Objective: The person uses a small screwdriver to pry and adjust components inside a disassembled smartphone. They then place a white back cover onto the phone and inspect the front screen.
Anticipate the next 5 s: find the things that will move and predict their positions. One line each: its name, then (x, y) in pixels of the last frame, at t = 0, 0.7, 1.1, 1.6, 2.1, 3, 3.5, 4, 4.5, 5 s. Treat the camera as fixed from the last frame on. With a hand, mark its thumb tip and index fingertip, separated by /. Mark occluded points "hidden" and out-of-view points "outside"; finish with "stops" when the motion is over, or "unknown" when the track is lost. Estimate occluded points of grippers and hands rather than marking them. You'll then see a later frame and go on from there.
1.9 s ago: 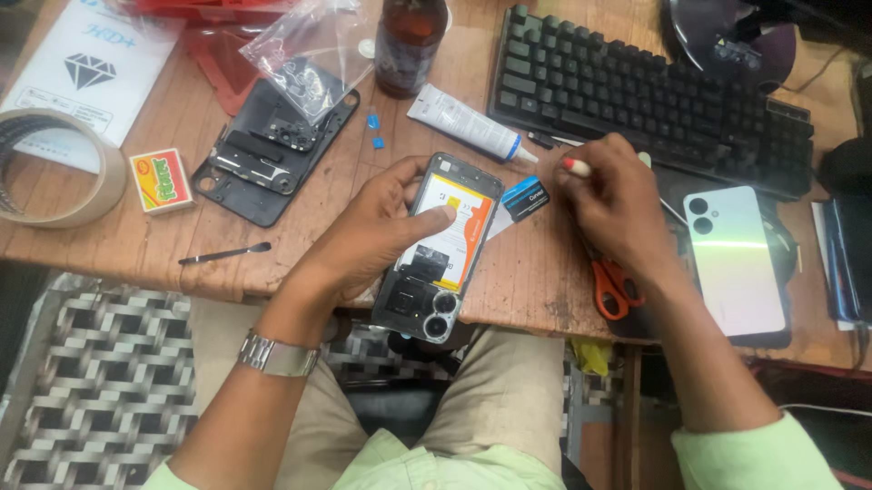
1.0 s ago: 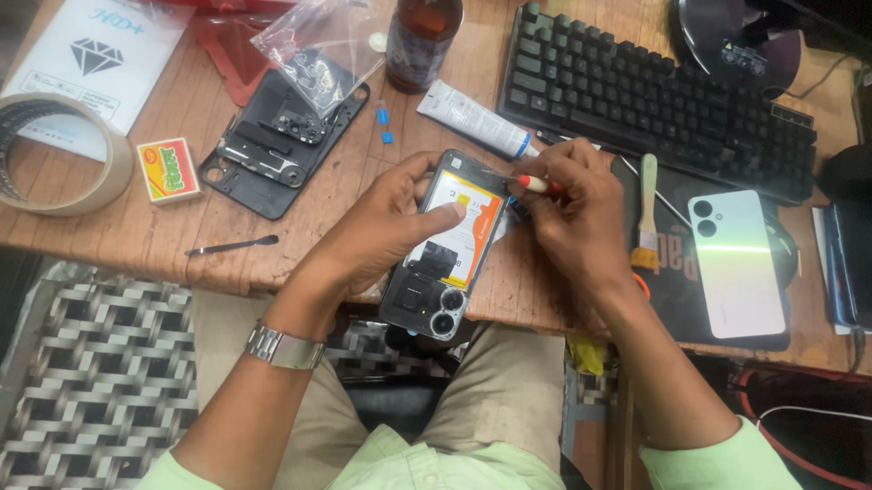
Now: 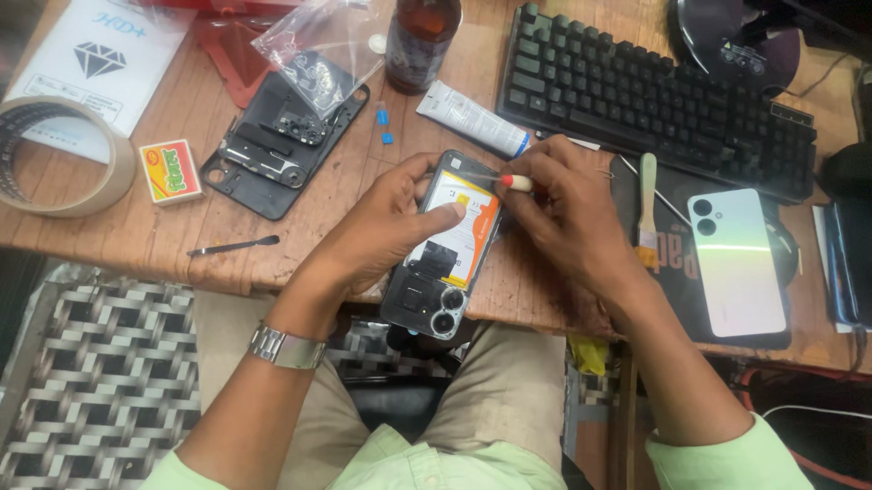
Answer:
small red and cream screwdriver: (510, 181) (569, 182) (548, 191) (529, 210) (546, 174) (545, 169) (549, 167) (547, 198) (531, 198) (533, 192)
right hand: (505, 193)/(510, 180) (542, 190)/(540, 185) (511, 191)/(514, 182) (523, 206)/(506, 179) (515, 195)/(519, 180) (517, 194)/(513, 177) (519, 191)/(515, 181) (513, 198)/(512, 179) (518, 201)/(512, 185) (497, 196)/(499, 176)

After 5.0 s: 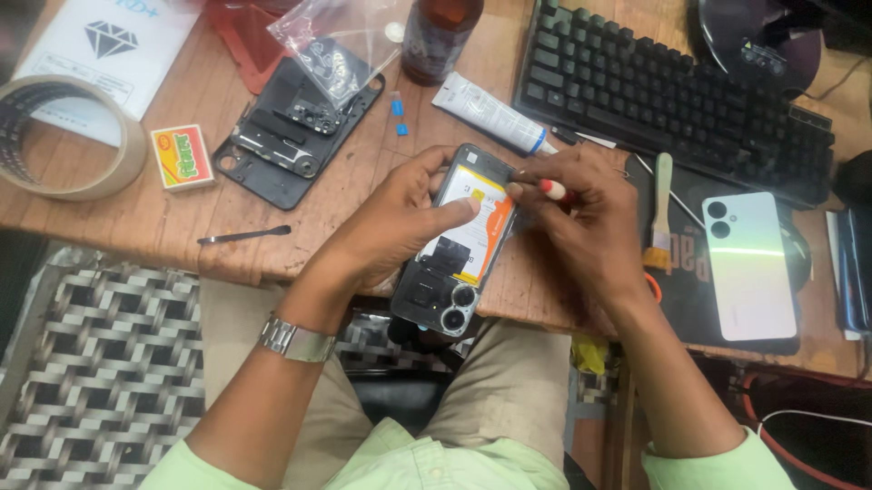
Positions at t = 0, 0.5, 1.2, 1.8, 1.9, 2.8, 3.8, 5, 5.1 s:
small red and cream screwdriver: (555, 191) (602, 167) (598, 176) (578, 186) (579, 187) (575, 213) (573, 210) (589, 201) (602, 202)
left hand: (476, 205)/(485, 160) (477, 207)/(484, 163) (475, 206)/(483, 162) (480, 208)/(488, 161) (479, 208)/(488, 161) (477, 209)/(484, 160) (476, 211)/(486, 162) (478, 217)/(487, 141) (478, 220)/(485, 148)
right hand: (517, 193)/(520, 173) (558, 183)/(558, 174) (558, 188)/(557, 183) (537, 191)/(533, 180) (535, 193)/(530, 184) (524, 198)/(526, 180) (531, 180)/(533, 177) (532, 201)/(539, 187) (537, 203)/(542, 190)

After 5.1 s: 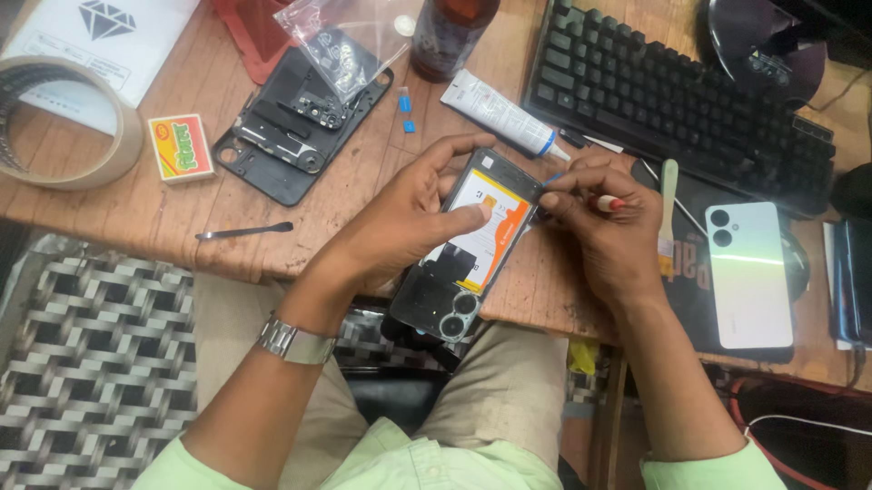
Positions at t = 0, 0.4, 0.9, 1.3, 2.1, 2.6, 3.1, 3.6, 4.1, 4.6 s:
disassembled smartphone with exposed battery: (465, 245) (465, 250) (463, 253) (458, 257) (461, 262) (463, 281) stops
small red and cream screwdriver: (612, 204) (617, 217) (610, 220) (611, 198) (618, 172) (622, 183) (625, 192) (629, 198) stops
left hand: (486, 219)/(494, 145) (487, 225)/(499, 146) (485, 226)/(488, 140) (488, 230)/(492, 141) (498, 219)/(499, 163) (540, 223)/(525, 196) stops
right hand: (545, 203)/(551, 190) (542, 208)/(550, 196) (538, 217)/(543, 197) (543, 217)/(546, 191) (545, 212)/(552, 200) (552, 223)/(558, 212) (554, 221)/(555, 211) (556, 220)/(547, 208) stops

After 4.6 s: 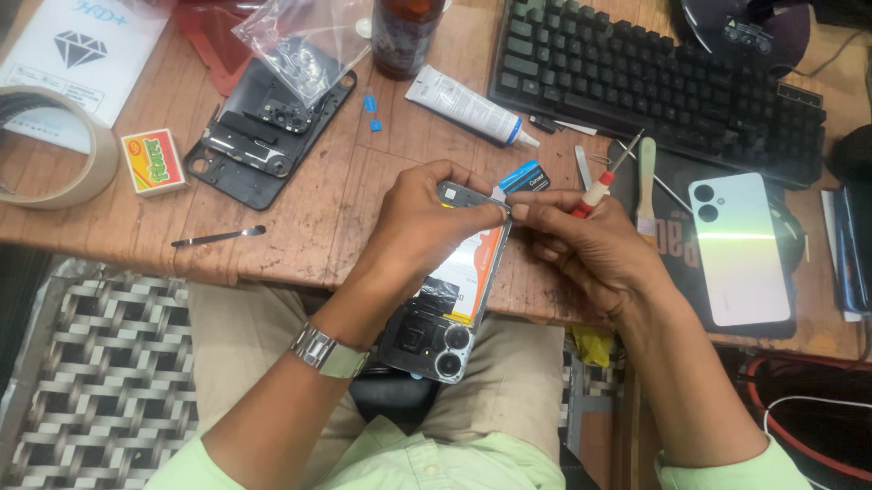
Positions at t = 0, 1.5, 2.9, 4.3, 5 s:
disassembled smartphone with exposed battery: (444, 280) (406, 270) stops
small red and cream screwdriver: (599, 186) (565, 224) (529, 212) (540, 208) (549, 200)
left hand: (502, 214)/(490, 192) (468, 214)/(459, 192) stops
right hand: (525, 212)/(517, 205) (544, 225)/(599, 199) (509, 220)/(544, 190) (520, 219)/(538, 191) (515, 209)/(542, 162)

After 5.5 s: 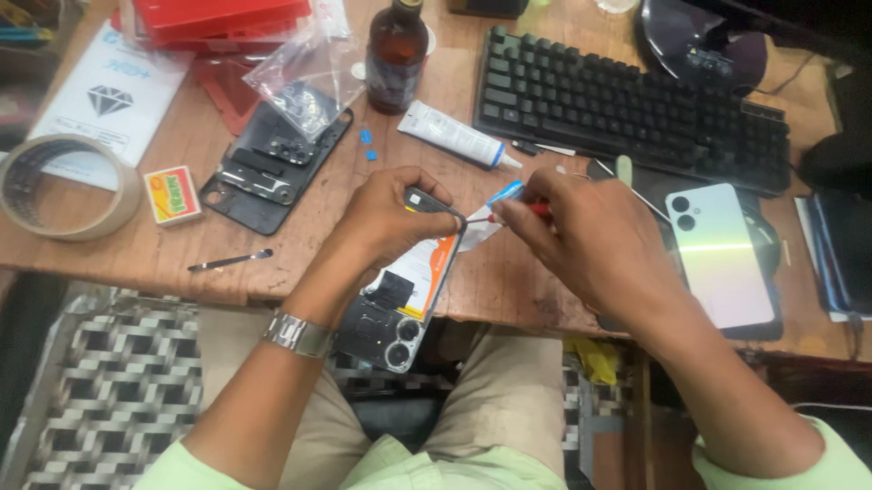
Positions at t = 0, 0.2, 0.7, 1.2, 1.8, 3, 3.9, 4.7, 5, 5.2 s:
small red and cream screwdriver: (529, 211) (525, 214) (520, 208) (681, 170) (563, 189) (488, 223) (501, 189) (534, 238) stops
right hand: (503, 211)/(530, 210) (502, 213)/(532, 208) (497, 211)/(511, 206) (659, 182)/(677, 168) (553, 199)/(558, 185) (469, 233)/(465, 226) (510, 213)/(511, 185) (516, 234)/(557, 211) (515, 236)/(553, 213) (512, 237)/(550, 212)

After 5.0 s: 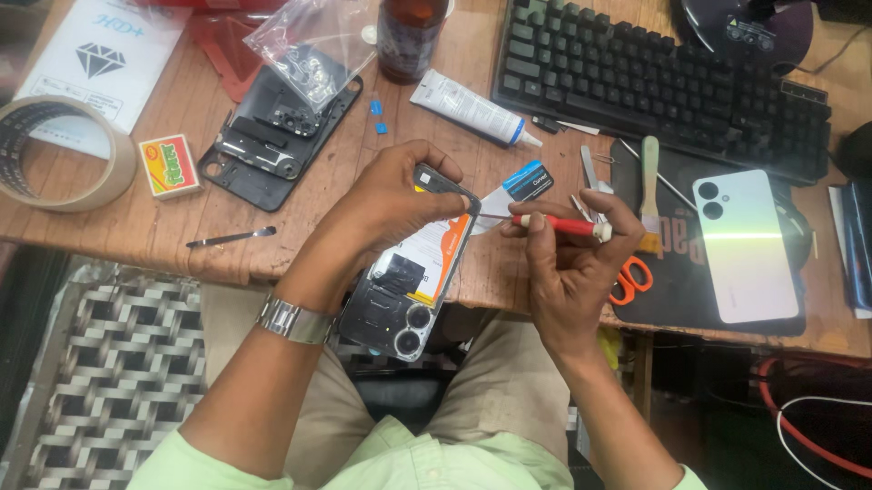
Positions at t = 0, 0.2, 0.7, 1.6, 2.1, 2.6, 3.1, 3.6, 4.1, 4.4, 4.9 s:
small red and cream screwdriver: (556, 225) (552, 223) (542, 207) (544, 195) (528, 210) (530, 204) (531, 202) (540, 201) (537, 205) (535, 205) (542, 201)
right hand: (537, 222)/(580, 199) (533, 223)/(576, 197) (517, 212)/(558, 176) (503, 196)/(537, 178) (502, 215)/(525, 193) (497, 212)/(528, 183) (493, 211)/(527, 180) (508, 206)/(529, 174) (504, 211)/(522, 185) (512, 217)/(539, 193) (511, 210)/(544, 196)

